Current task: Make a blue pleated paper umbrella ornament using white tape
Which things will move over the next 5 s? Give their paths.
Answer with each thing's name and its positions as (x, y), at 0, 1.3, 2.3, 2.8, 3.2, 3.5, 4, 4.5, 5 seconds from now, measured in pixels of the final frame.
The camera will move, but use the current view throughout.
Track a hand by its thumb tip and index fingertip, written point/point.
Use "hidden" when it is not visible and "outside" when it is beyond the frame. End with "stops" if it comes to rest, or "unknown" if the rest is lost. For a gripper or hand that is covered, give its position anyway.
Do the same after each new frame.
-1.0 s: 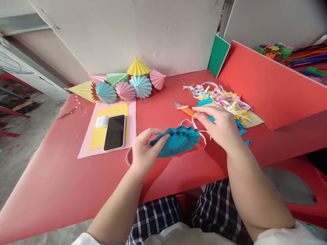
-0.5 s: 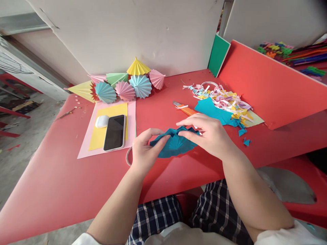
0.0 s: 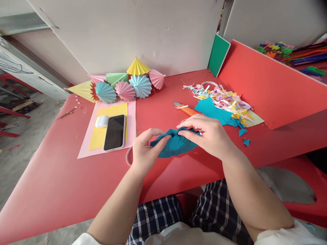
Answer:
left hand: (167, 136)/(166, 136) (168, 136)/(169, 133) (168, 136)/(170, 133) (166, 135)/(167, 135) (165, 135)/(164, 135) (164, 133)/(161, 133) (166, 136)/(167, 135) (167, 141)/(173, 139) (169, 142)/(175, 142)
right hand: (181, 132)/(179, 130) (176, 133)/(174, 134) (179, 131)/(177, 131) (186, 126)/(184, 126) (184, 127)/(178, 121) (182, 128)/(177, 125) (176, 135)/(174, 135) (183, 133)/(179, 136) (184, 136)/(178, 138)

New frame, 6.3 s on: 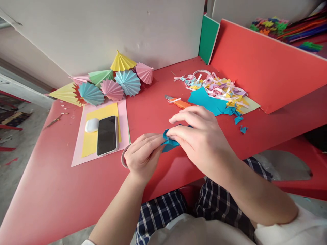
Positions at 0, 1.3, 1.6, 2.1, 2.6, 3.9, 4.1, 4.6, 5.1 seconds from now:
blue pleated paper umbrella: (170, 140) (169, 142) (168, 141) (171, 136) (173, 134) (168, 141) (169, 144) (174, 149) (174, 149)
white tape backing strip: hidden hidden hidden (178, 125) (189, 115) hidden hidden hidden hidden
left hand: (162, 142)/(170, 141) (163, 140)/(168, 136) (162, 139)/(166, 134) (157, 137)/(161, 132) (154, 136)/(158, 134) (163, 138)/(165, 135) (162, 137)/(163, 134) (165, 139)/(161, 126) (165, 137)/(164, 131)
right hand: (177, 131)/(170, 138) (177, 129)/(172, 134) (177, 126)/(173, 130) (188, 119)/(184, 124) (200, 111)/(197, 114) (176, 131)/(174, 133) (174, 130)/(174, 132) (171, 127)/(174, 130) (167, 129)/(171, 131)

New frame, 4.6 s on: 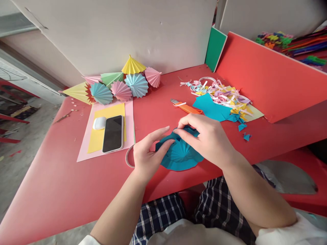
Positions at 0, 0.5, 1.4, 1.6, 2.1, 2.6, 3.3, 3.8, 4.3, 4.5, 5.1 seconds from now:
blue pleated paper umbrella: (180, 150) (180, 150) (176, 147) (177, 148) (176, 146) (176, 144) (179, 144) (176, 141) (174, 141) (173, 143) (172, 143)
white tape backing strip: hidden hidden hidden hidden hidden hidden (189, 126) (206, 106) hidden hidden hidden
left hand: (171, 140)/(168, 128) (170, 139)/(171, 132) (168, 137)/(170, 137) (168, 137)/(171, 137) (167, 137)/(168, 131) (166, 138)/(166, 128) (168, 139)/(170, 130) (163, 135)/(163, 126) (163, 135)/(164, 126) (164, 137)/(167, 129) (164, 137)/(167, 134)
right hand: (178, 129)/(181, 132) (175, 131)/(178, 133) (176, 137)/(174, 133) (176, 135)/(174, 133) (177, 134)/(179, 131) (183, 134)/(181, 131) (198, 119)/(192, 121) (219, 102)/(214, 100) (181, 130)/(178, 122) (172, 137)/(171, 128) (175, 132)/(173, 133)

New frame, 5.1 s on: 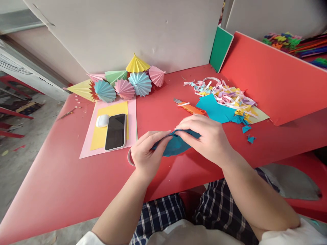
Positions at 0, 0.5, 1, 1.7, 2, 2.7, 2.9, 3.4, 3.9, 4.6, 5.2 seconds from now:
blue pleated paper umbrella: (176, 143) (175, 143) (176, 140) (183, 124) (191, 111) (171, 105) (172, 111) (178, 119) (178, 116) (184, 124) (187, 136)
left hand: (168, 137)/(170, 133) (167, 136)/(168, 137) (168, 135)/(168, 134) (160, 127)/(166, 125) (168, 123)/(163, 109) (159, 127)/(166, 116) (156, 130)/(162, 121) (158, 127)/(157, 123) (161, 123)/(156, 118) (157, 121)/(158, 119) (165, 126)/(166, 117)
right hand: (179, 132)/(177, 133) (179, 133)/(173, 122) (181, 129)/(177, 129) (201, 126)/(190, 114) (221, 115)/(207, 104) (192, 124)/(196, 98) (207, 102)/(202, 93) (199, 108)/(200, 97) (199, 109)/(202, 96) (202, 111)/(203, 101) (199, 117)/(196, 108)

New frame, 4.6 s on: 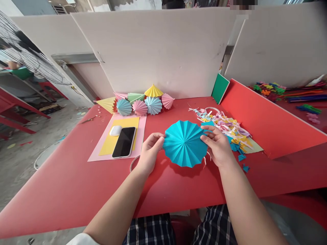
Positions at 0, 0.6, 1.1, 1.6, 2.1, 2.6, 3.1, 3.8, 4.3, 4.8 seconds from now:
blue pleated paper umbrella: (185, 144) (186, 154) (188, 156) (187, 147) (187, 151) (188, 154) (185, 157) (186, 148) (182, 148) (193, 154)
left hand: (164, 138)/(164, 137) (169, 143)/(171, 135) (172, 149)/(174, 143) (169, 145)/(168, 142) (169, 146)/(168, 143) (170, 147)/(170, 145) (171, 146)/(171, 141) (183, 158)/(180, 136) (192, 170)/(179, 136) (181, 153)/(184, 140)
right hand: (200, 135)/(202, 128) (198, 140)/(196, 132) (198, 139)/(196, 131) (202, 138)/(201, 130) (202, 143)/(202, 140) (199, 142)/(200, 140) (195, 143)/(195, 139) (193, 136)/(194, 133) (186, 141)/(182, 133) (205, 137)/(199, 132)

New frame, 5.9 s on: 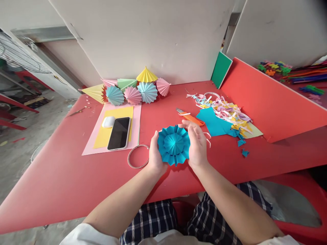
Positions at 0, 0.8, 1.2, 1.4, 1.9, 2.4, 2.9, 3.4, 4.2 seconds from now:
blue pleated paper umbrella: (174, 145) (176, 153) (179, 146) (177, 146) (177, 148) (176, 148) (176, 150) (179, 148) (175, 139)
left hand: (159, 130)/(172, 129) (167, 132)/(182, 133) (158, 131)/(172, 126) (163, 132)/(175, 128) (169, 134)/(177, 130) (166, 133)/(171, 138) (167, 132)/(177, 132) (170, 132)/(177, 130) (172, 141)/(177, 127)
right hand: (190, 126)/(183, 122) (180, 130)/(170, 130) (192, 123)/(183, 126) (188, 124)/(181, 128) (178, 130)/(175, 129) (177, 131)/(174, 128) (175, 133)/(170, 132) (181, 129)/(175, 126) (183, 133)/(177, 133)

